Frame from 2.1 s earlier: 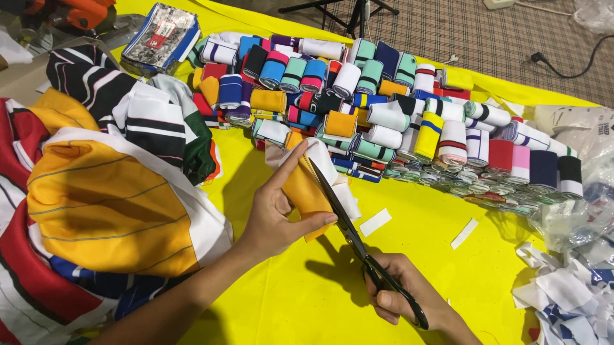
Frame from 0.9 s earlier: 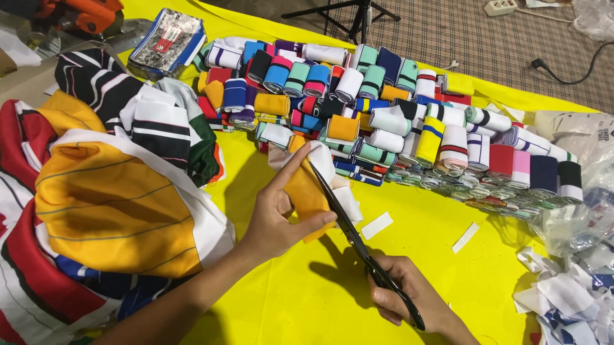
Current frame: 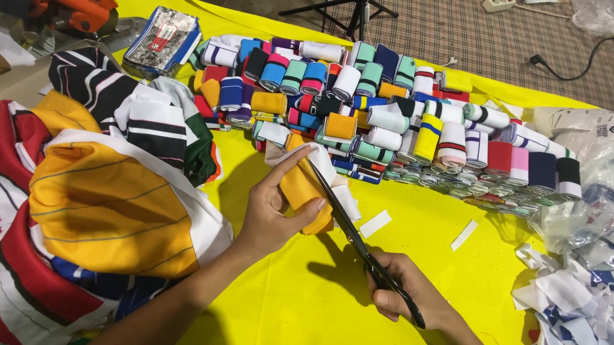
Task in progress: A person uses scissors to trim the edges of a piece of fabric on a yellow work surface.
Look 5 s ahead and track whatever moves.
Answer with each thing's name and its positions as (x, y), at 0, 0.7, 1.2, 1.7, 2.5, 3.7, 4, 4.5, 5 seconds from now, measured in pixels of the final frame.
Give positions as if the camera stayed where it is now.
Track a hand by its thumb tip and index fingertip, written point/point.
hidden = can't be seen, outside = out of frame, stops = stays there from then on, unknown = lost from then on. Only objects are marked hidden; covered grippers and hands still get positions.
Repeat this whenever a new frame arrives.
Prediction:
black tailor's scissors: (361, 249) (359, 249) (359, 249) (362, 249) (360, 249) (394, 230) (379, 214) (411, 235) (411, 235)
yellow fabric strip with white edges: (309, 188) (309, 189) (308, 189) (309, 188) (309, 189) (283, 180) (289, 187) (324, 210) (339, 228)
left hand: (321, 203)/(311, 151) (323, 204)/(311, 151) (323, 205)/(311, 151) (324, 206)/(311, 151) (324, 204)/(312, 150) (266, 172)/(248, 128) (277, 186)/(273, 135) (329, 227)/(330, 171) (315, 192)/(296, 150)
right hand: (378, 296)/(373, 291) (369, 291)/(374, 292) (369, 289)/(375, 293) (375, 292)/(378, 293) (366, 287)/(376, 292) (403, 276)/(423, 262) (398, 266)/(405, 226) (329, 264)/(319, 248) (352, 272)/(344, 279)

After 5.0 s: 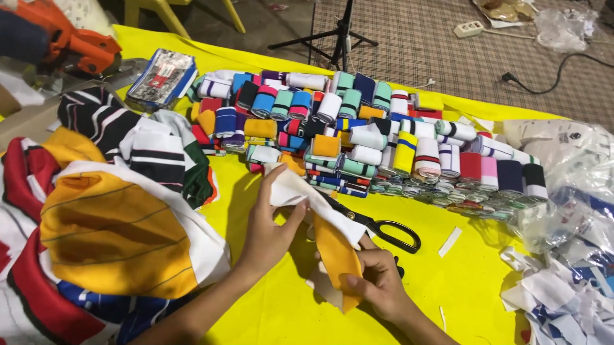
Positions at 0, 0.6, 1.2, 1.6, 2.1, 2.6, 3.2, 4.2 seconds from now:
yellow fabric strip with white edges: (329, 235) (338, 233) (345, 221) (345, 220) (340, 221) (343, 224) (326, 225) (336, 234)
left hand: (306, 203)/(286, 166) (310, 212)/(306, 208) (325, 229)/(319, 272) (311, 208)/(302, 175) (281, 192)/(267, 171) (292, 195)/(298, 186) (270, 197)/(282, 180) (325, 225)/(297, 171)
right hand: (343, 275)/(336, 284) (363, 258)/(336, 247) (394, 234)/(358, 209) (395, 246)/(366, 227) (399, 254)/(364, 238) (391, 259)/(354, 237) (372, 251)/(341, 238) (372, 255)/(340, 230)

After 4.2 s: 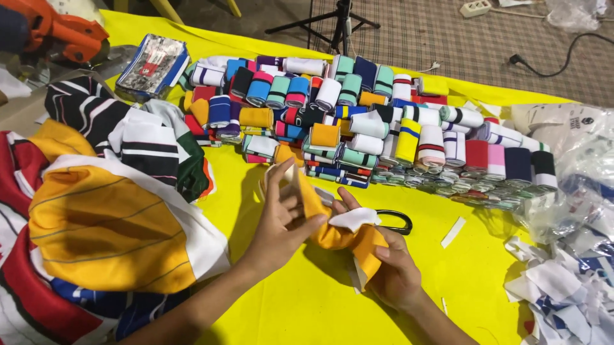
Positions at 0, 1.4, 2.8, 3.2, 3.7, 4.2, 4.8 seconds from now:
black tailor's scissors: (381, 217) (381, 217) (381, 217) (352, 228) (407, 251) (460, 292) (391, 268)
yellow fabric strip with white edges: (336, 228) (321, 221) (300, 199) (303, 206) (302, 210) (303, 206) (304, 205)
left hand: (324, 218)/(295, 162) (339, 222)/(341, 195) (295, 189)/(286, 161) (301, 191)/(296, 164) (302, 199)/(288, 163) (302, 191)/(287, 154) (307, 211)/(295, 154)
right hand: (373, 250)/(340, 223) (333, 248)/(337, 252) (386, 257)/(383, 228) (387, 275)/(383, 235) (413, 287)/(444, 274) (485, 318)/(481, 309) (412, 304)/(404, 297)

